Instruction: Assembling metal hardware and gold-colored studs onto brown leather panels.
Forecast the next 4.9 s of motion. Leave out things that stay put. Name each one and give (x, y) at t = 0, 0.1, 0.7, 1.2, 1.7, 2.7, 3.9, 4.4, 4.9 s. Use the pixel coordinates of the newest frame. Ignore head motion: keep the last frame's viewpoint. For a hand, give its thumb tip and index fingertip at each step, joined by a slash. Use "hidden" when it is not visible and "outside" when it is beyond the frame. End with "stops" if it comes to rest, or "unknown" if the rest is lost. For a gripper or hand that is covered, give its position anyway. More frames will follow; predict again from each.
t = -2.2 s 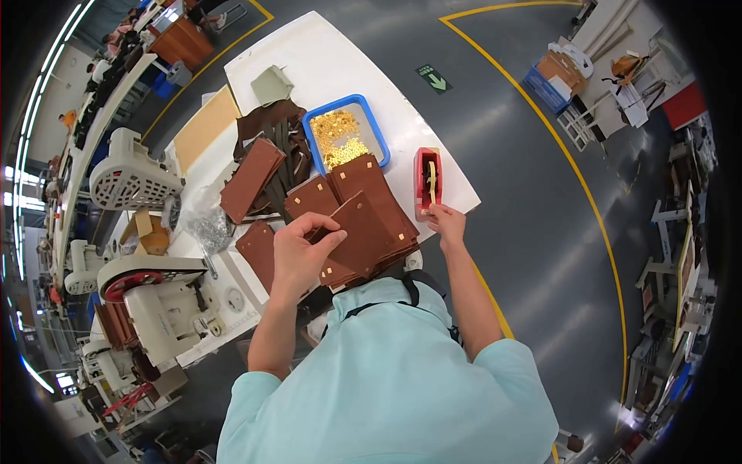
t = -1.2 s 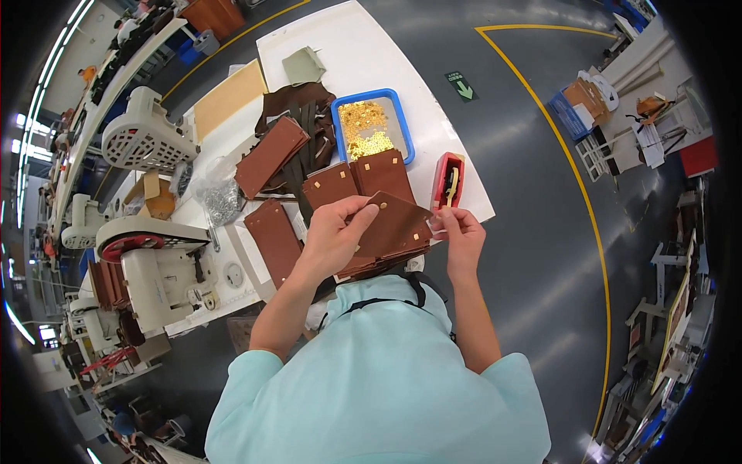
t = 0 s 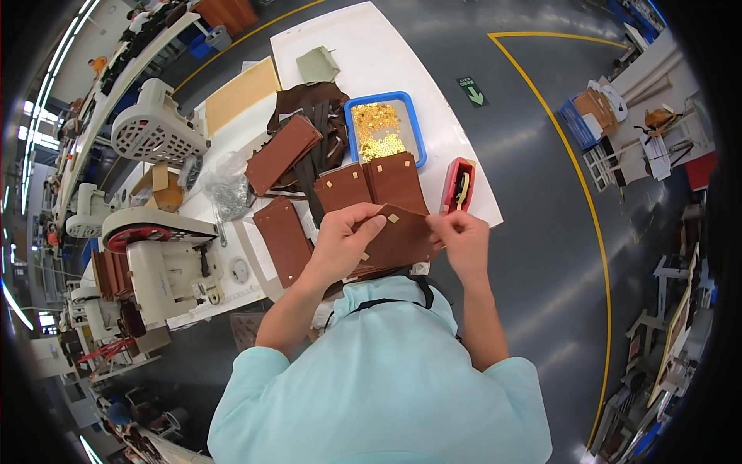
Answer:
brown leather panel with gold studs: (397, 240) (404, 237) (370, 268) (391, 234) (392, 221) (409, 216) (390, 223) (378, 233) (397, 215)
left hand: (379, 220)/(387, 217) (363, 213)/(373, 210) (384, 251)/(386, 241) (371, 227)/(371, 217) (377, 207)/(374, 195) (393, 212)/(395, 207) (372, 215)/(374, 211) (373, 221)/(390, 209) (387, 202)/(392, 186)
right hand: (438, 215)/(438, 226) (468, 206)/(465, 210) (413, 241)/(406, 230) (454, 215)/(456, 219) (453, 224)/(450, 227) (406, 224)/(404, 225) (451, 219)/(457, 219) (453, 221)/(451, 222) (452, 228)/(451, 232)

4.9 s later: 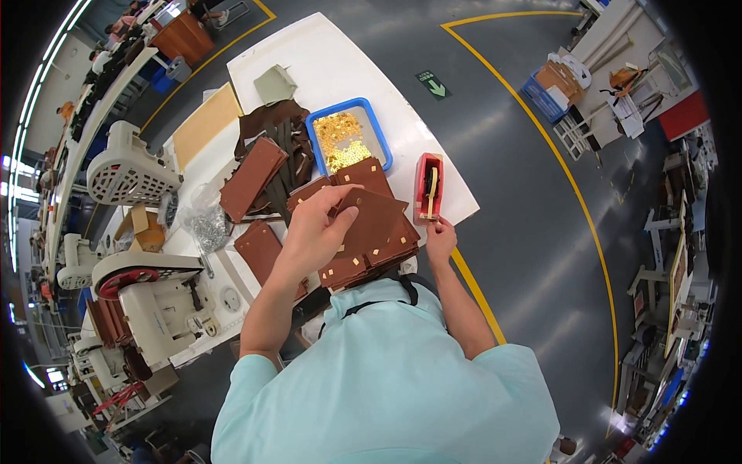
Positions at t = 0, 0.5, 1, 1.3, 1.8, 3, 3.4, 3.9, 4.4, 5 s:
brown leather panel with gold studs: (369, 222) (369, 229) (369, 233) (369, 235) (374, 234) (325, 224) (316, 228) stops
left hand: (355, 211)/(358, 194) (365, 218)/(368, 209) (370, 226)/(374, 215) (372, 227)/(377, 215) (373, 233)/(378, 220) (312, 235)/(316, 229) (321, 250)/(309, 246) (296, 258)/(255, 254) (282, 257)/(249, 257) (278, 258)/(248, 261)
right hand: (430, 224)/(430, 227) (389, 232)/(386, 232) (385, 225)/(383, 225) (386, 225)/(384, 226) (385, 226)/(384, 229) (356, 214)/(352, 211) (376, 208)/(382, 199) (439, 212)/(443, 211) (435, 214)/(438, 214) (430, 218)/(432, 220)

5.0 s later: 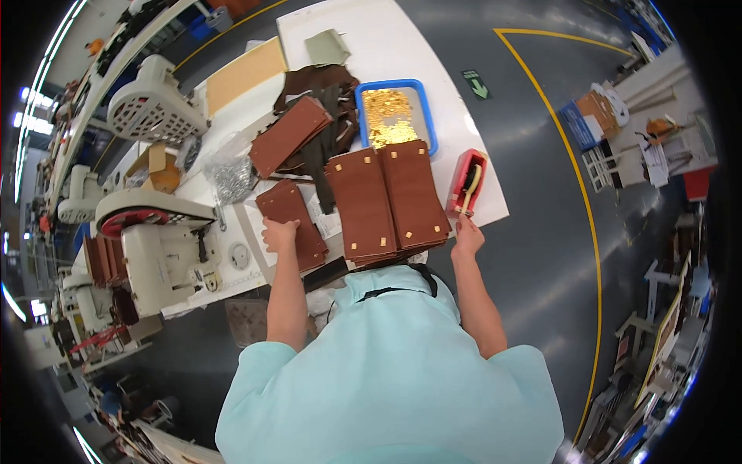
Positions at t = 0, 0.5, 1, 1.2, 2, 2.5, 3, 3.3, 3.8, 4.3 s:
brown leather panel with gold studs: (291, 224) (293, 223) (310, 192) (379, 201) (420, 201) (418, 204) (382, 213) (388, 228) (407, 207) (420, 227)
left hand: (298, 223)/(266, 219) (287, 217)/(279, 219) (290, 171)/(292, 167) (351, 179)/(352, 166) (395, 196)/(405, 199) (393, 200)/(399, 198) (369, 195)/(371, 172) (376, 204)/(389, 195) (365, 202)/(384, 179) (381, 211)/(406, 177)
right hand: (461, 214)/(461, 216) (465, 216)/(461, 220) (481, 216)/(477, 219) (463, 204)/(459, 205) (412, 200)/(408, 202) (408, 200)/(409, 209) (469, 207)/(473, 206) (459, 208)/(462, 209) (471, 211)/(470, 212) (467, 218)/(466, 218)

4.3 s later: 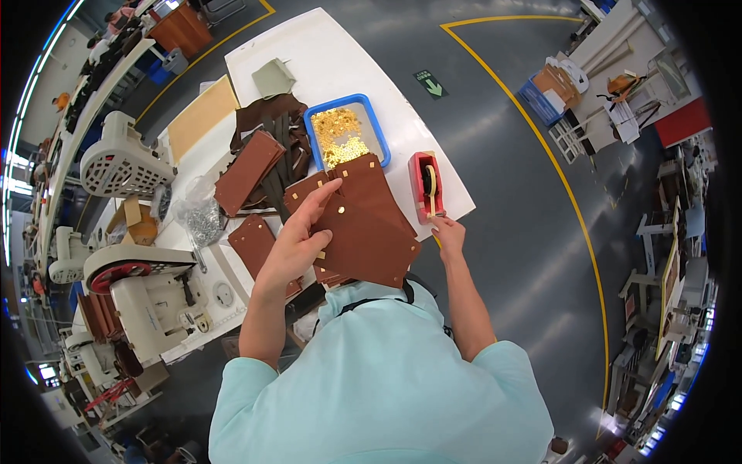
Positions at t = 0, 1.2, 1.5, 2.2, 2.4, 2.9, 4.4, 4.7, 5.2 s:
brown leather panel with gold studs: (364, 242) (370, 234) (370, 234) (360, 242) (358, 236) (364, 256) (356, 217) (363, 224) (381, 214)
left hand: (329, 233)/(346, 196) (363, 218)/(365, 216) (363, 219)/(366, 216) (320, 210)/(337, 216) (309, 206)/(326, 212) (336, 258)/(333, 245) (328, 204)/(332, 205) (339, 207)/(341, 206) (360, 209)/(368, 211)
right hand: (433, 218)/(432, 219) (376, 225)/(375, 227) (375, 224)/(374, 226) (430, 208)/(430, 202) (431, 232)/(426, 217) (417, 220)/(414, 203) (439, 219)/(437, 221) (444, 213)/(441, 215) (374, 221)/(372, 221)

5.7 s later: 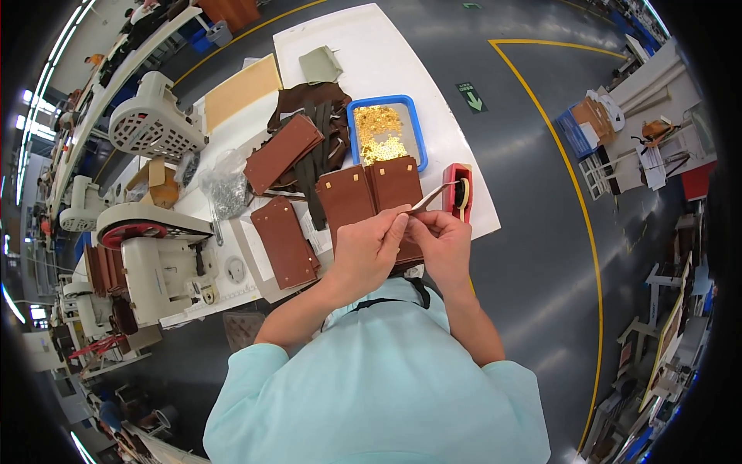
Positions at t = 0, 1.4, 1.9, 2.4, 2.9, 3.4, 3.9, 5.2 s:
brown leather panel with gold studs: (415, 215) (395, 235) (400, 226) (413, 238) (415, 234) (415, 237) (398, 246) (352, 222)
left hand: (403, 219)/(405, 209) (385, 223)/(398, 212) (388, 207)/(392, 188) (410, 223)/(414, 209) (414, 225)/(419, 212) (411, 229)/(416, 215) (384, 222)/(391, 217) (304, 243)/(276, 231)
right hand: (409, 218)/(408, 220) (459, 229)/(458, 231) (470, 237)/(470, 239) (434, 229)/(436, 224) (431, 226)/(431, 222) (429, 227)/(432, 220) (422, 248)/(423, 236) (472, 226)/(485, 220)

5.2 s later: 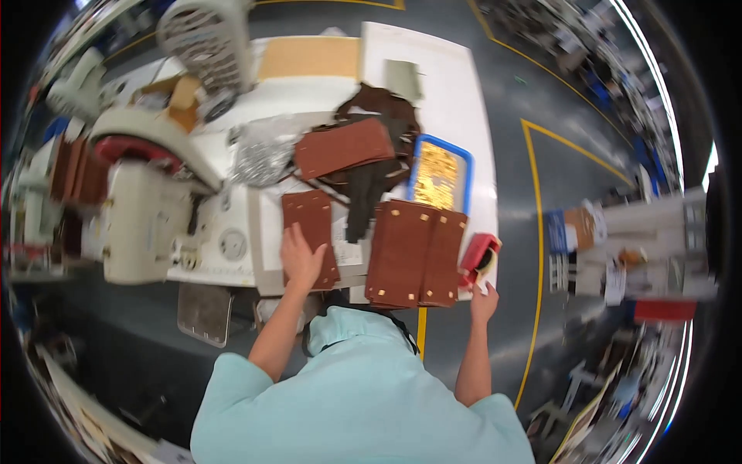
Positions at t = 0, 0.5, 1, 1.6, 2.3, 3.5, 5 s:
brown leather panel with gold studs: (310, 235) (310, 235) (311, 245) (501, 256) (544, 283) (525, 290) (535, 307)
left hand: (321, 247)/(297, 224) (318, 248)/(289, 217) (290, 221)/(273, 210) (446, 202)/(445, 192) (486, 266)/(489, 276) (464, 262)/(462, 250) (470, 269)/(480, 257)
right hand: (472, 283)/(481, 281) (467, 278)/(466, 279) (457, 281)/(453, 282) (453, 285)/(452, 285) (485, 281)/(482, 279) (479, 279)/(475, 280) (458, 282)/(458, 281)

